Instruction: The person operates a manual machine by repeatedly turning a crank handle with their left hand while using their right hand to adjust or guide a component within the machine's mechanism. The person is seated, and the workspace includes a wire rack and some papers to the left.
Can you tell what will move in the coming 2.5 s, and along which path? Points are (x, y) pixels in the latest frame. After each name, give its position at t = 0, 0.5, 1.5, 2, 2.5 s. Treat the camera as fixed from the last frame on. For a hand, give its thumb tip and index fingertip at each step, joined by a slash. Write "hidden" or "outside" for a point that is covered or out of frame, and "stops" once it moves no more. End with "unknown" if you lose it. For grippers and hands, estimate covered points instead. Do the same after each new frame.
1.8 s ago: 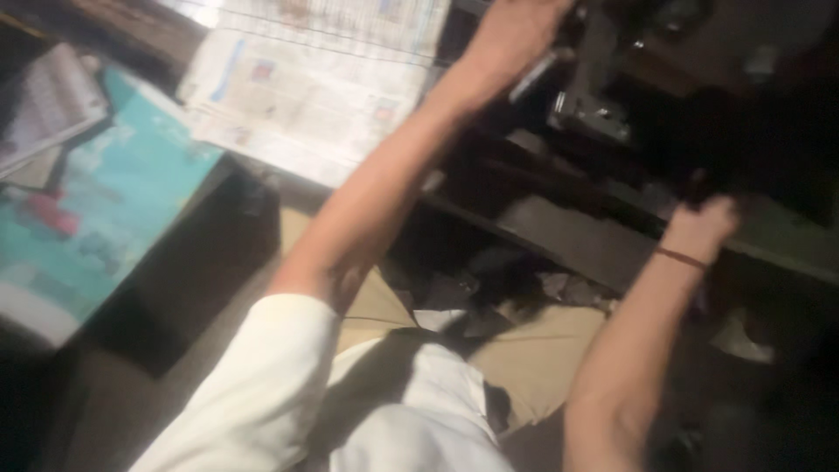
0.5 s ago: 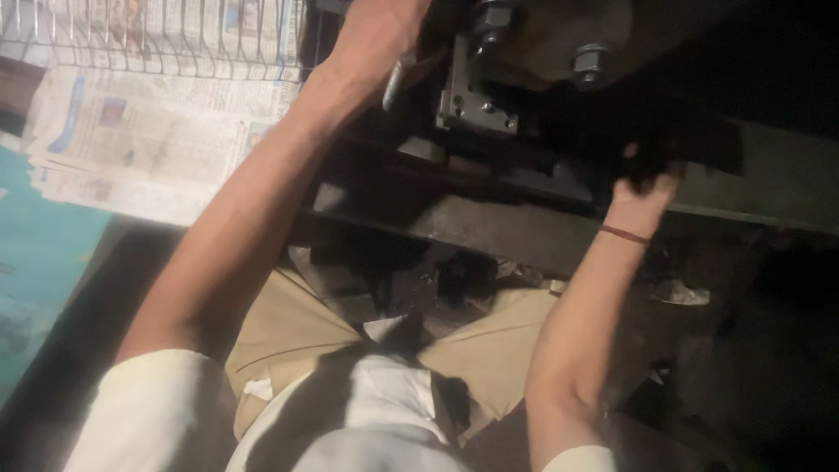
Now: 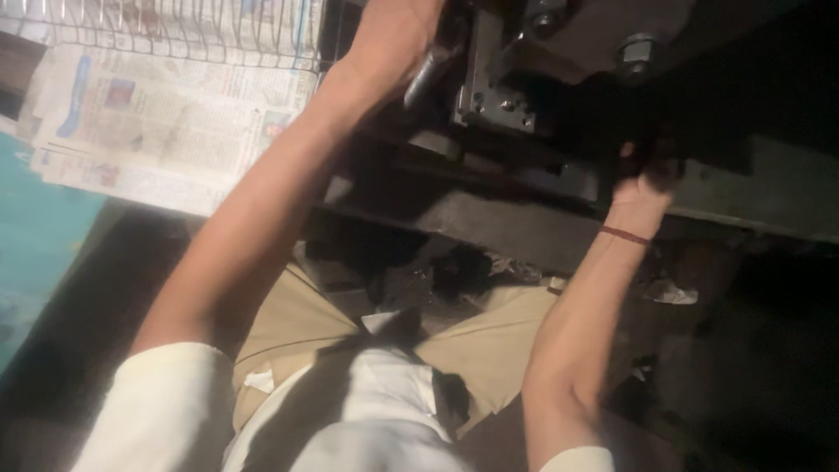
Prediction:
long metal wire rack: (184, 22) (198, 29) (194, 26) (182, 40) (181, 33)

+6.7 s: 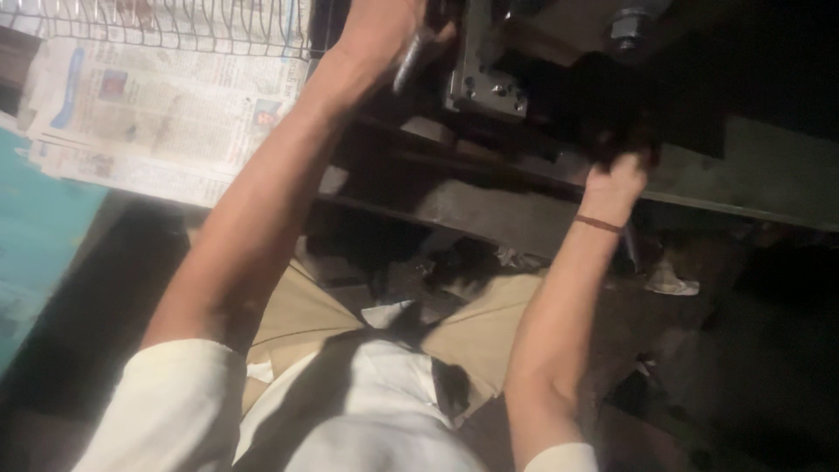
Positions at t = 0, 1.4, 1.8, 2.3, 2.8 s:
long metal wire rack: (177, 24) hidden (173, 20) (184, 26) (216, 27)
right hand: (651, 121)/(646, 102) (646, 127)/(643, 108) (674, 141)/(671, 119) (663, 133)/(664, 113) (653, 126)/(648, 107)

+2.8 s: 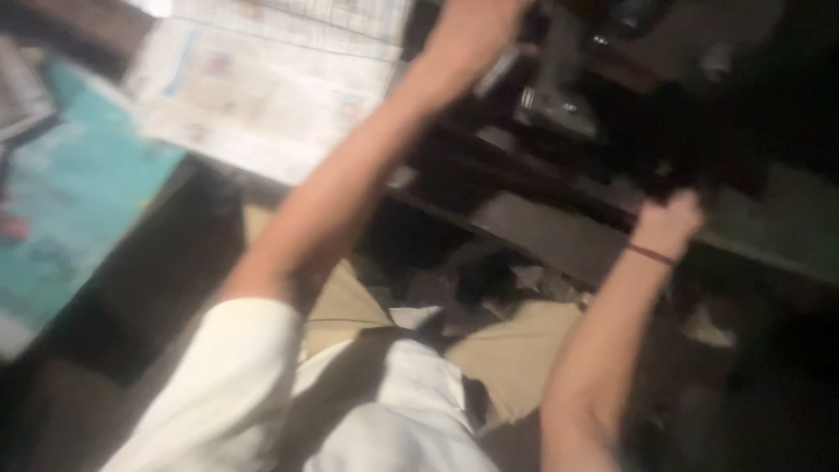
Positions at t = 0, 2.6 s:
right hand: (710, 164)/(706, 145) (727, 160)/(715, 131)

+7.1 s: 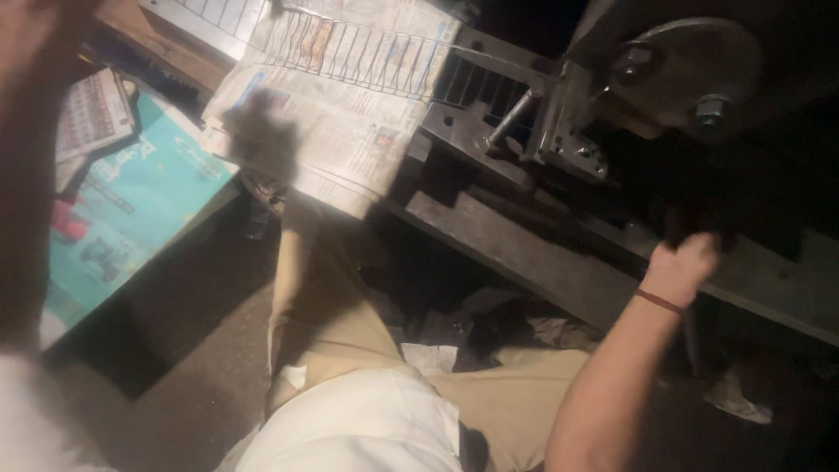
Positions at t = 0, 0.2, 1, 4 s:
right hand: (716, 225)/(722, 203) (718, 228)/(718, 207) (728, 223)/(726, 198) (739, 224)/(737, 201)

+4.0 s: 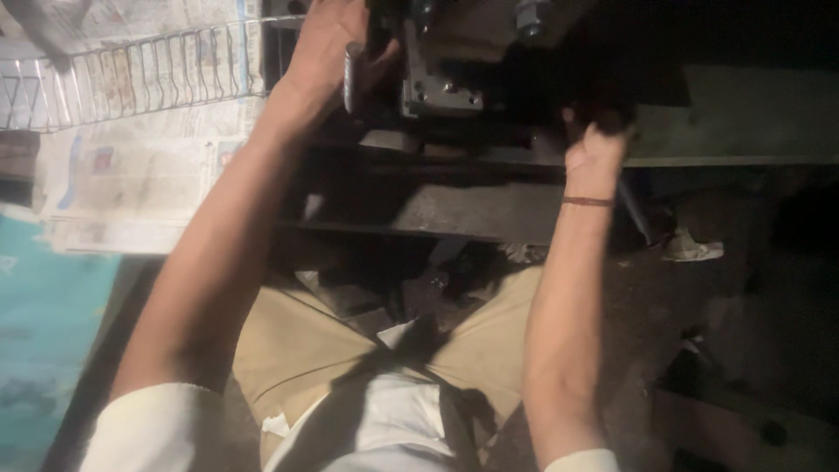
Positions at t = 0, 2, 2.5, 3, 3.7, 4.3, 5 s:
left hand: (395, 46)/outside (387, 50)/(377, 14) (365, 14)/(374, 1) (387, 34)/outside (347, 24)/outside (382, 54)/(360, 4) (390, 49)/outside
right hand: (621, 99)/(612, 76) (599, 93)/(591, 84) (605, 95)/(598, 84) (598, 95)/(597, 86) (603, 96)/(603, 85) (587, 94)/(582, 85) (588, 98)/(584, 87)

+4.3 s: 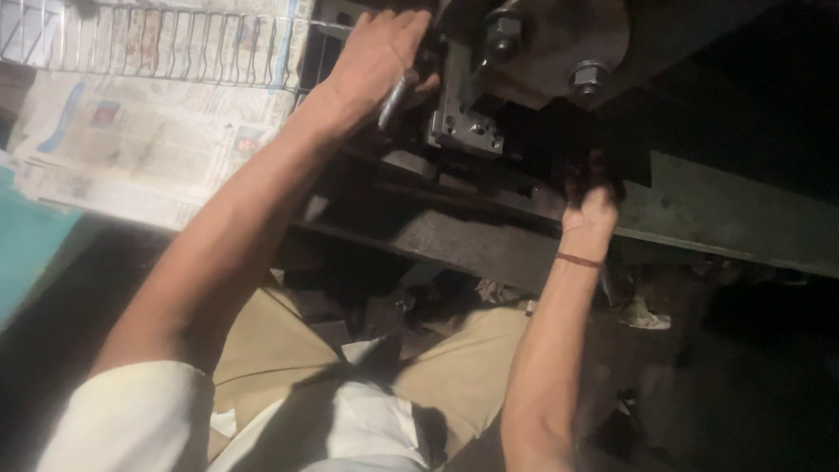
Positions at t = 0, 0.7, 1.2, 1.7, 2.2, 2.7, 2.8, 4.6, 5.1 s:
left hand: (428, 81)/(418, 31) (437, 78)/(425, 16) (440, 76)/(426, 19) (429, 67)/(422, 33) (417, 53)/(418, 18) (417, 65)/(432, 22) (418, 73)/(428, 23) (409, 57)/(423, 30) unknown
right hand: (599, 157)/(596, 147) (599, 160)/(597, 149) (603, 157)/(602, 148) (625, 163)/(621, 146) (616, 159)/(612, 143) (605, 166)/(598, 151) (604, 171)/(599, 153) (632, 162)/(627, 143) (612, 158)/(609, 145)

